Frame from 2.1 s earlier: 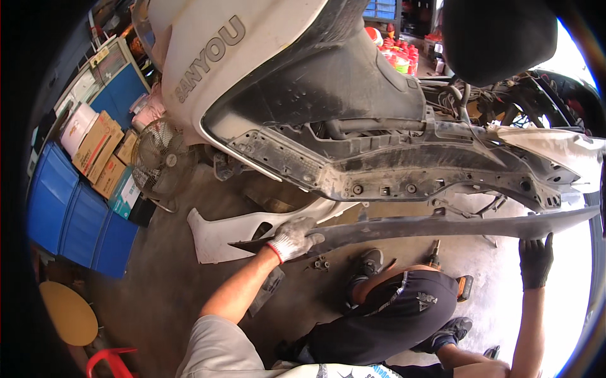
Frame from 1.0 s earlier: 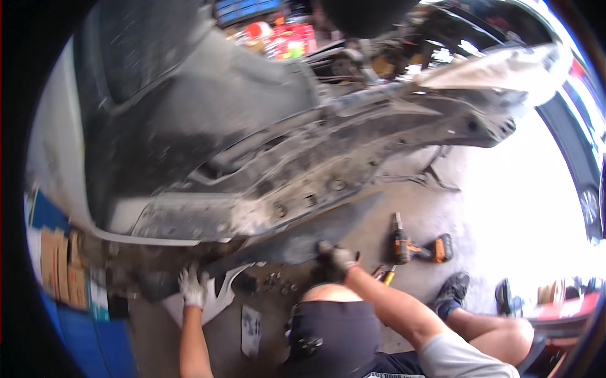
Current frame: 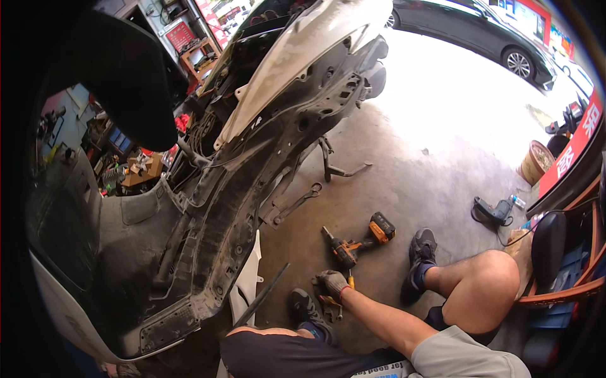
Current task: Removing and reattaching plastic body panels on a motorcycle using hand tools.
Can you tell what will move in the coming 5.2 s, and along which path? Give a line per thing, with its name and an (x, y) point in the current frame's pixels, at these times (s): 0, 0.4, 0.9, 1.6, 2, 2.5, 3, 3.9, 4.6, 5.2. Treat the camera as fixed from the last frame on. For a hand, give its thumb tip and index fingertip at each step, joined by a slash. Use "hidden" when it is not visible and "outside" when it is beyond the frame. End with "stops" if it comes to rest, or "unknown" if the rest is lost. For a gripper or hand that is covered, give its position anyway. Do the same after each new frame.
long yellow-handled screwdriver: (331, 302) (331, 302) (348, 307) (332, 299) (334, 187) (382, 91) (374, 91) (374, 79) (370, 78) (376, 77)
left hand: (226, 336)/(225, 332) (196, 294)/(198, 289) (237, 283)/(238, 279) (256, 268)/(256, 263) (285, 244)/(286, 232) (315, 178)/(309, 167) (326, 96)/(326, 102) (314, 88)/(317, 92) (312, 85)/(315, 93) (270, 63)/(245, 74)
right hand: (317, 276)/(315, 275) (337, 256)/(334, 258) (336, 287)/(336, 282) (328, 279)/(328, 262) (343, 151)/(350, 147) (377, 121)/(379, 115) (353, 131)/(352, 123) (355, 122)/(355, 114) (356, 110)/(353, 109) (349, 111)/(345, 104)

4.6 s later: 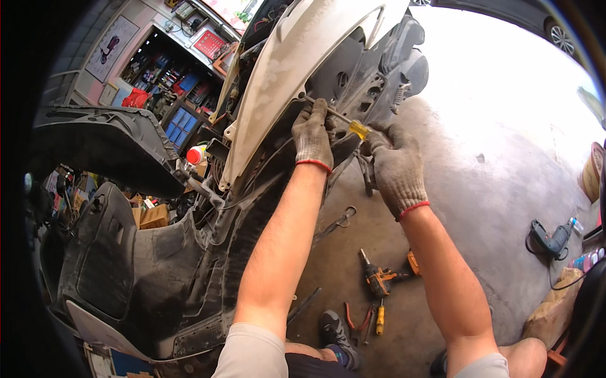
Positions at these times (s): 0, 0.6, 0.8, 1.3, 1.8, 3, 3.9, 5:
long yellow-handled screwdriver: (348, 123) (347, 126) (348, 121) (348, 121) (346, 133) (349, 136) (348, 134) (352, 120)
left hand: (322, 101)/(327, 110) (265, 83)/(244, 98) (258, 81)/(246, 99) (258, 81)/(249, 99) (259, 82)/(248, 100) (256, 84)/(246, 101) (257, 83)/(246, 100) (256, 79)/(247, 97)
right hand: (375, 135)/(374, 131) (363, 141)/(360, 126) (365, 136)/(361, 121) (367, 133)/(361, 120) (360, 148)/(359, 137) (363, 154)/(362, 137) (362, 152)/(361, 134) (371, 136)/(366, 121)

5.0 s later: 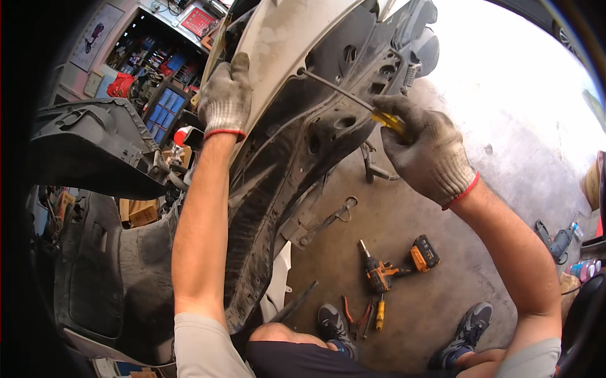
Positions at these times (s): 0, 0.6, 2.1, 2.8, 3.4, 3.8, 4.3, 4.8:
long yellow-handled screwdriver: (367, 107) (366, 106) (373, 108) (432, 56) (455, 52) (474, 56) (491, 71) (441, 85)
left hand: (244, 53)/(233, 75) (244, 52)/(235, 73) (245, 57)/(231, 76) (243, 58)/(226, 77) (242, 62)/(227, 76) stops
right hand: (390, 128)/(385, 109) (392, 128)/(386, 109) (394, 126)/(389, 111) (450, 70)/(443, 61) (470, 62)/(458, 63) (485, 61)/(471, 68) (471, 66)/(469, 73) (430, 100)/(421, 91)

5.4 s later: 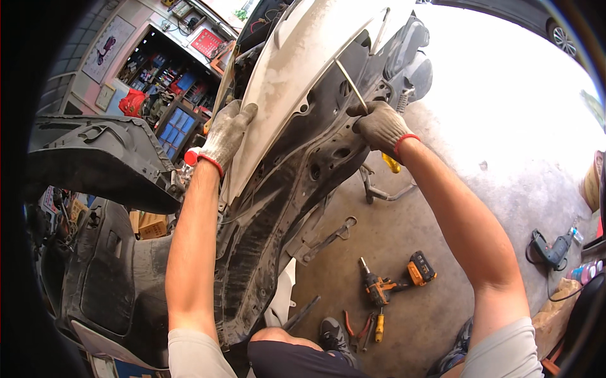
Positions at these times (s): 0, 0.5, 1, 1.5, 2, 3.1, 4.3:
long yellow-handled screwdriver: (366, 112) (416, 120) hidden hidden hidden hidden (374, 165)
left hand: (254, 107)/(252, 114) (254, 103)/(262, 106) (253, 109)/(253, 113) (246, 106)/(242, 121) (247, 104)/(240, 119) (331, 125)/(323, 118) (312, 123)/(306, 112)
right hand: (361, 125)/(351, 113) (400, 121)/(395, 110) (349, 128)/(338, 117) (344, 138)/(336, 126) (338, 136)/(332, 127) (340, 130)/(332, 124) (371, 168)/(368, 176)

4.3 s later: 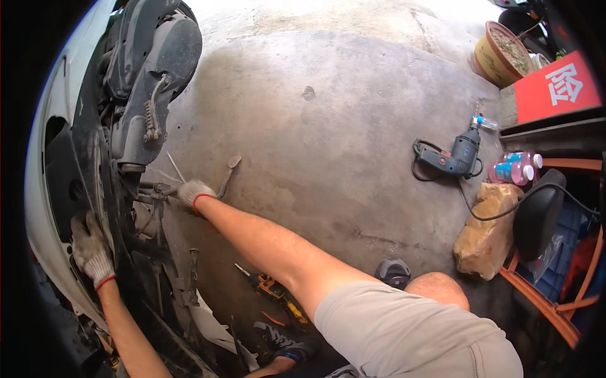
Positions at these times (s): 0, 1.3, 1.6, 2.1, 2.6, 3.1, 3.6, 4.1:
long black plastic side trim panel: (227, 351) (227, 351) (227, 351) (227, 351) (240, 377) (234, 375) stops
long yellow-handled screwdriver: (180, 175) (262, 296) (250, 297) stops
left hand: (91, 215)/(83, 208) (255, 364)/(256, 362) (260, 343)/(258, 341) (256, 356)/(259, 352) (240, 356)/(244, 355) (238, 358)/(240, 356) (237, 359)/(241, 356) (237, 357)/(246, 358)
right hand: (177, 182)/(184, 188) (270, 294)/(266, 287) (258, 332)/(260, 333) (264, 330)/(265, 333) (258, 334)/(259, 335) (252, 348)/(252, 348) (249, 350)/(248, 352) (248, 350)/(246, 351)

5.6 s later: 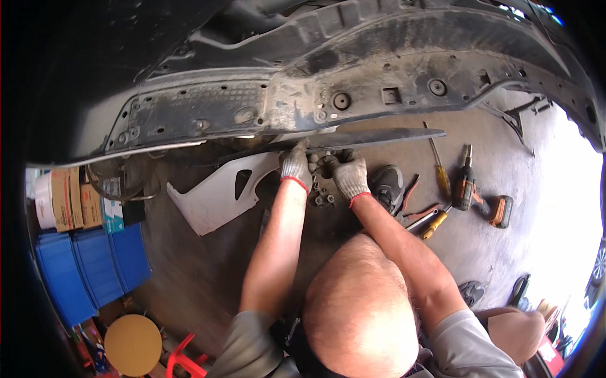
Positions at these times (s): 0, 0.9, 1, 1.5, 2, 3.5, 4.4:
long black plastic side trim panel: (320, 141) (324, 142) (330, 139) (320, 136) (298, 139) (307, 136) (307, 136)
left hand: (307, 138)/(308, 142) (298, 138)/(300, 141) (301, 137)/(302, 140) (305, 135)/(306, 138) (277, 140)/(284, 148) (265, 110)/(283, 108) (256, 108)/(260, 109)
right hand: (328, 156)/(328, 153) (322, 159)/(323, 152) (325, 158)/(325, 151) (337, 165)/(340, 166) (427, 179)/(424, 179) (445, 182)/(445, 184) (440, 186)/(437, 189)

